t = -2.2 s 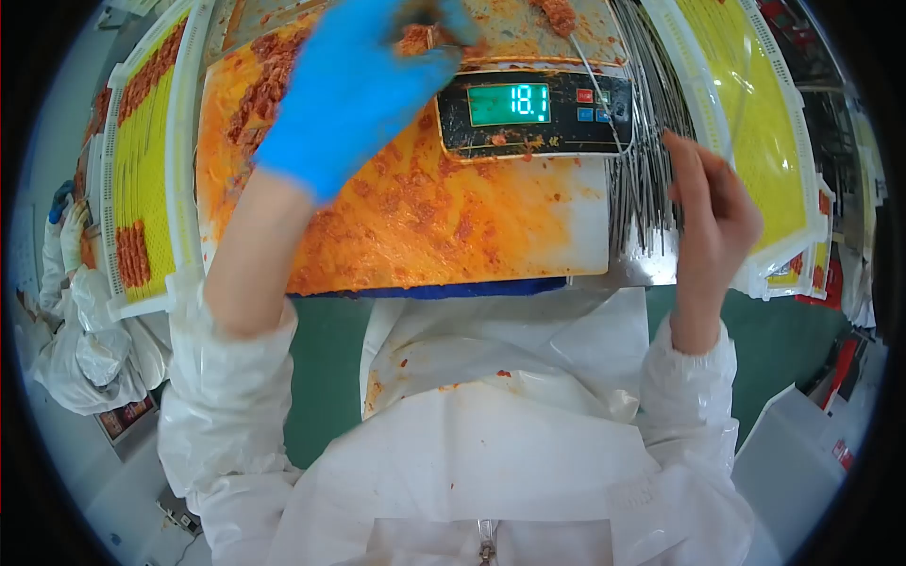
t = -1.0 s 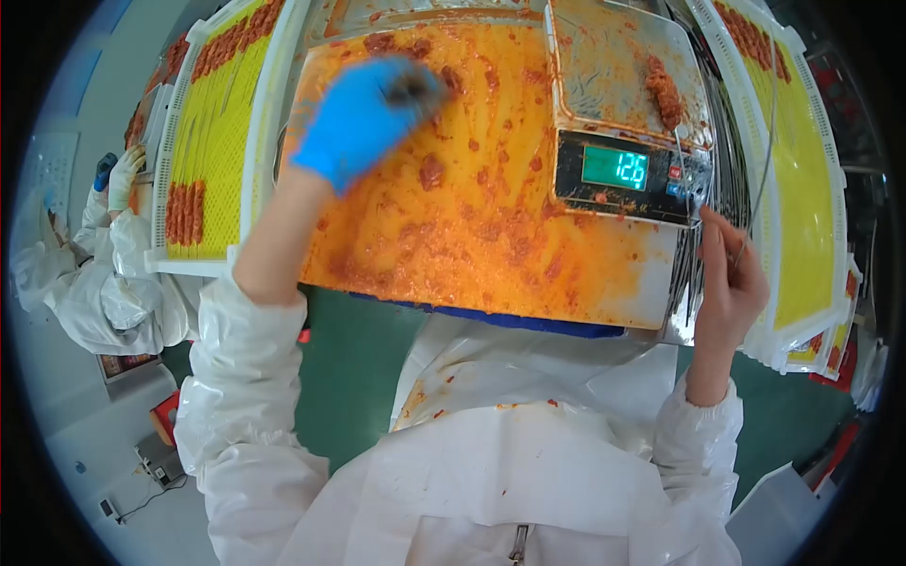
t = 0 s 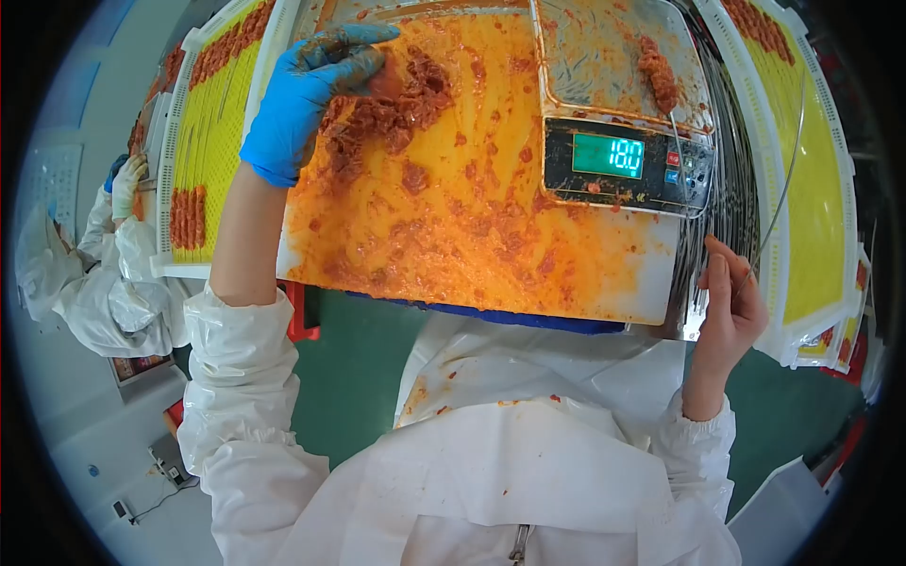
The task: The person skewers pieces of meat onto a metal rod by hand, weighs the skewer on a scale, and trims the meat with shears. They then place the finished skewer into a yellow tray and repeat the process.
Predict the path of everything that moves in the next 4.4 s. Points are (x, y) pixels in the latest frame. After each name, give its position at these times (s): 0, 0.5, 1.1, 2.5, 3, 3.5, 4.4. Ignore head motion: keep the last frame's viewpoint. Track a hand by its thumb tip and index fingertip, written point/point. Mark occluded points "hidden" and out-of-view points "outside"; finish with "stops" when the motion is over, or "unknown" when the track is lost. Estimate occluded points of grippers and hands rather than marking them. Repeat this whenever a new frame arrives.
red and black shears: hidden hidden hidden (707, 40) (681, 4) outside (782, 60)
bare metal skewer: (790, 170) (788, 182) (775, 189) hidden hidden hidden hidden
marinated meat piece: hidden (383, 60) hidden (586, 36) stops
left hand: (366, 68)/(388, 39) (377, 69)/(387, 58) (590, 28)/outside (383, 173)/(372, 163) (383, 196)/(377, 194) (379, 189)/(367, 189) (420, 186)/(406, 151)
right hand: (718, 259)/(717, 236) (719, 264)/(718, 245) (707, 267)/(708, 247) (736, 283)/(745, 243) (691, 24)/(703, 23) outside/(701, 11) (782, 76)/(752, 89)

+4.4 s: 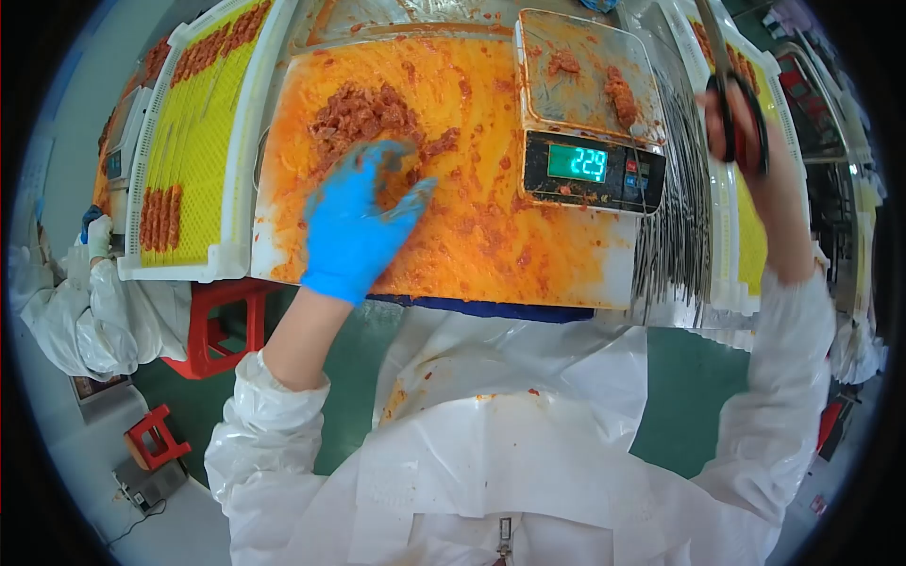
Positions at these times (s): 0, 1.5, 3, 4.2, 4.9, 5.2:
metal skewer with meat: (628, 130) (628, 130) (564, 239) (486, 269) (527, 270) (499, 275)
red and black shears: (726, 82) (661, 147) (680, 156) stops
marinated meat piece: (563, 62) (563, 62) (563, 62) hidden hidden (428, 196)
left hand: (417, 184)/(407, 153) (506, 133)/(510, 109) (407, 224)/(409, 183) (430, 209)/(444, 195) (421, 185)/(440, 169) (420, 199)/(432, 184)
right hand: (726, 94)/(700, 106) (706, 142)/(603, 181) (591, 307)/(590, 279) (519, 332)/(518, 309) (560, 334)/(557, 314) (537, 333)/(534, 311)

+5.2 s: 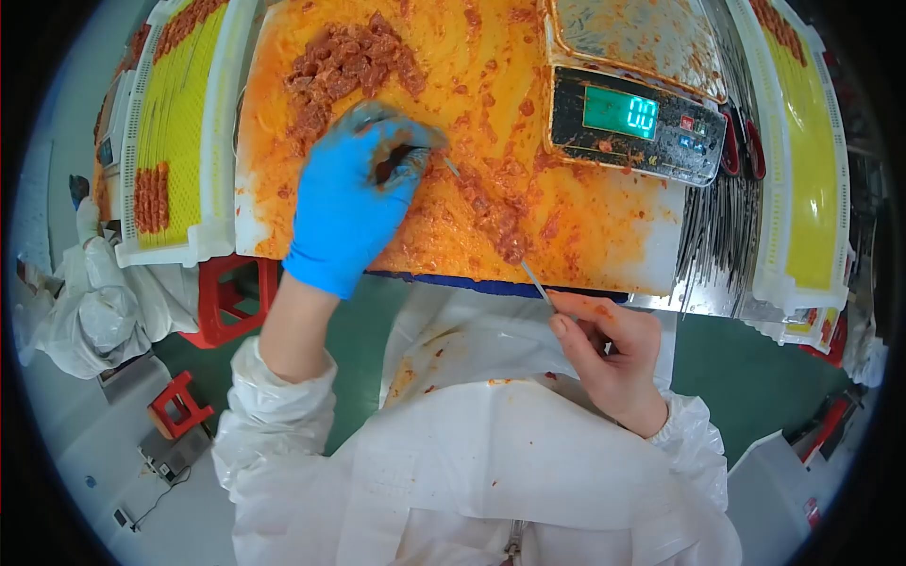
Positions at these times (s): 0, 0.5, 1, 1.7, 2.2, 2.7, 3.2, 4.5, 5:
metal skewer with meat: (515, 255) (509, 255) (492, 248) (478, 247) (469, 213) (450, 224) (451, 231) (471, 227) (489, 226)
marinated meat piece: (429, 150) (421, 160) (420, 161) (413, 160) (424, 145) (411, 150) (403, 150) (413, 141) (435, 148)
left hand: (414, 156)/(428, 137) (402, 160)/(404, 138) (395, 158)/(406, 137) (398, 149)/(409, 132) (332, 150)/(337, 123) (383, 96)/(452, 72) (375, 77)/(432, 59) (458, 136)/(524, 104) (366, 107)/(484, 82)
right hand: (560, 326)/(558, 300) (554, 320)/(552, 294) (539, 315)/(538, 287) (535, 334)/(533, 303) (526, 311)/(524, 282) (512, 320)/(513, 297) (498, 307)/(501, 281) (527, 331)/(528, 305) (545, 334)/(548, 309)

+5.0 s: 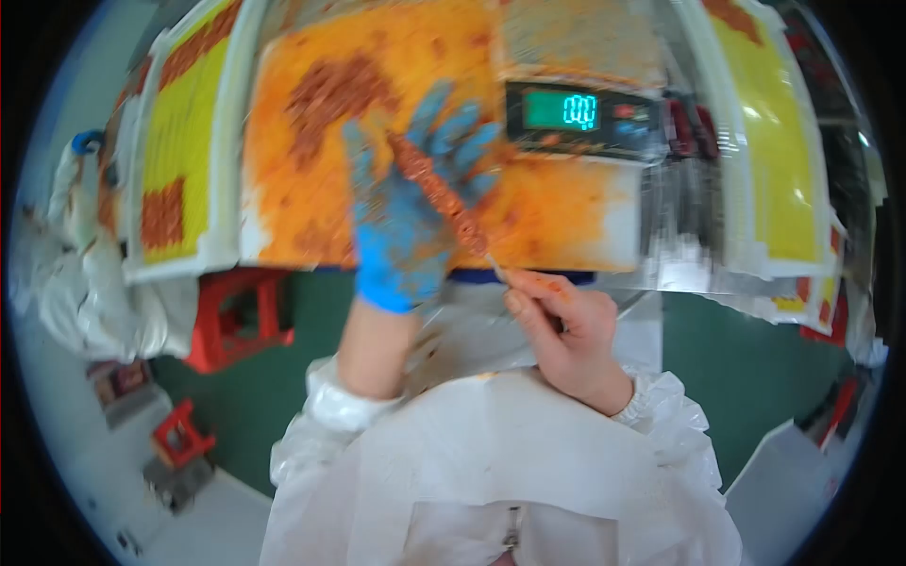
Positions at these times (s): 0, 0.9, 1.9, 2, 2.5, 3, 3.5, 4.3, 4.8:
metal skewer with meat: (456, 215) (776, 50) (767, 46) (767, 46) (767, 46) (767, 46) (767, 46) hidden hidden
red and black shears: (684, 109) (684, 109) outside outside outside outside outside hidden hidden
bunch of metal skewers: hidden hidden hidden hidden hidden (692, 76) (723, 100) (561, 243) (590, 302)
metal skewer with meat: hidden hidden hidden hidden hidden hidden hidden (498, 236) (534, 281)
left hand: (351, 120)/(440, 98) (384, 150)/(392, 117) (392, 154)/(414, 120) (390, 157)/(412, 122) (399, 157)/(419, 124) (408, 172)/(428, 137) (368, 56)/(363, 49) (427, 279)/(445, 258) (472, 323)/(479, 316)
right hand: (511, 303)/(510, 279) (779, 57)/(782, 56) (662, 11)/outside outside (690, 104)/(703, 111) (704, 95)/(710, 111) (726, 123)/(712, 126) (565, 318)/(551, 308) (589, 362)/(583, 357)

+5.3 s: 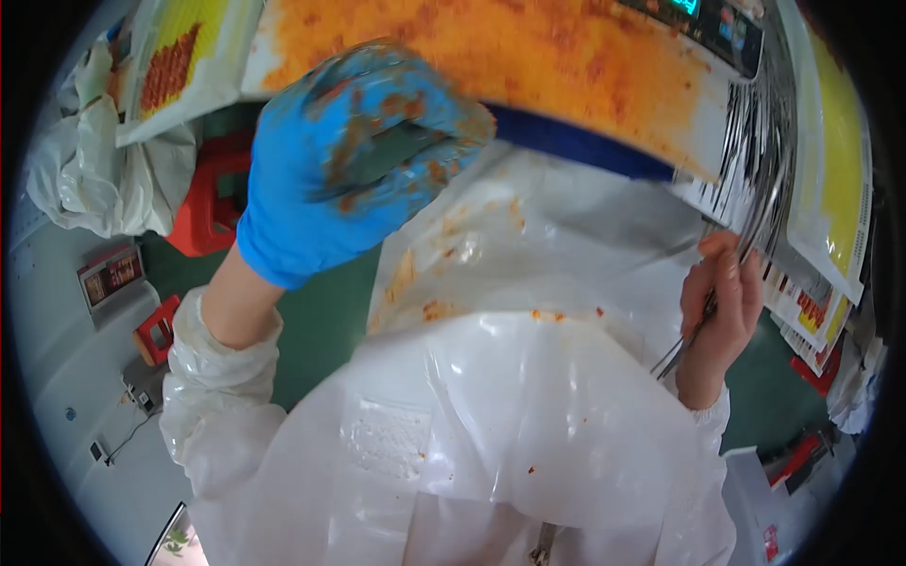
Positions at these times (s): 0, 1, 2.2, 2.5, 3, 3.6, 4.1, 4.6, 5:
bunch of metal skewers: (750, 219) (616, 107) (574, 66) (582, 66) (621, 107) (574, 84) (604, 110) (583, 90) (594, 94)
metal skewer with meat: (586, 123) (539, 78) (521, 63) (505, 38) (528, 84) (500, 68) (514, 88) (504, 75) (510, 75)
marinated meat piece: hidden outside outside outside (501, 47) (466, 27) (484, 53) (471, 36) (479, 41)
left hand: (421, 137)/(426, 104) outside outside outside outside outside outside outside outside
right hand: (730, 254)/(709, 234) (603, 170)/(599, 147) (563, 133)/(566, 111) (575, 142)/(578, 118) (600, 183)/(598, 157) (577, 166)/(571, 137) (589, 187)/(583, 161) (569, 168)/(566, 142) (573, 168)/(572, 145)

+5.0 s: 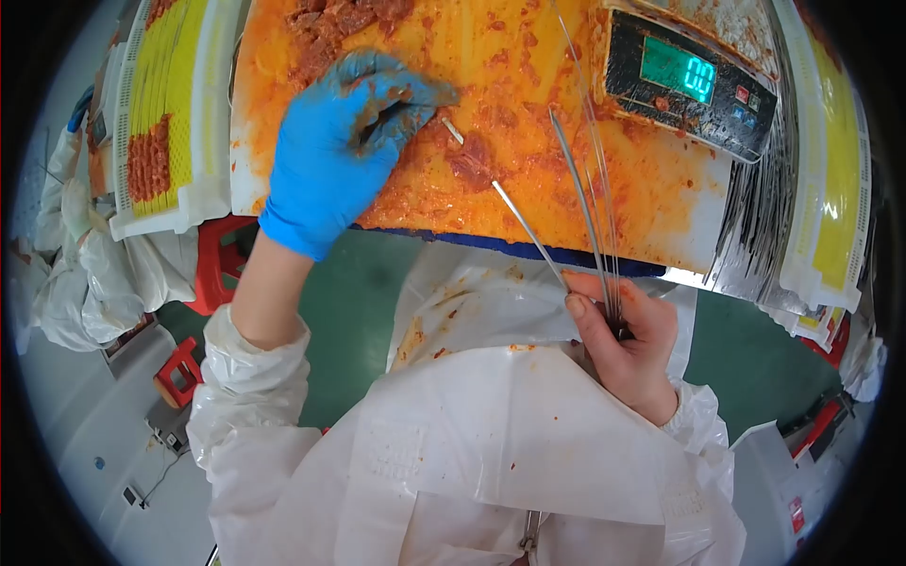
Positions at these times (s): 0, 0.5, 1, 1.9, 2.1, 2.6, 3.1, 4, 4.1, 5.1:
bunch of metal skewers: (595, 219) (564, 198) (599, 229) (626, 217) (597, 218) (578, 196) (681, 215) (822, 112) (841, 127) (834, 145)
metal skewer with meat: (510, 202) (495, 177) (512, 201) (536, 208) (515, 208) (506, 192) (576, 202) (745, 39) (748, 49) (748, 49)
marinated meat piece: (474, 161) (458, 133) (480, 161) (518, 182) (496, 185) (485, 163) (559, 176) outside stops
left hand: (405, 114)/(421, 90) (384, 121)/(394, 83) (403, 132)/(416, 111) (413, 94)/(418, 71) (402, 117)/(408, 89) (406, 101)/(413, 78) (431, 124)/(444, 85) outside outside unknown
right hand: (572, 303)/(571, 280) (557, 283)/(558, 249) (577, 307)/(577, 278) (594, 308)/(591, 282) (579, 308)/(576, 283) (567, 286)/(567, 261) (631, 309)/(627, 286) (799, 117)/(795, 100) (808, 143)/(803, 123) (805, 160)/(798, 145)

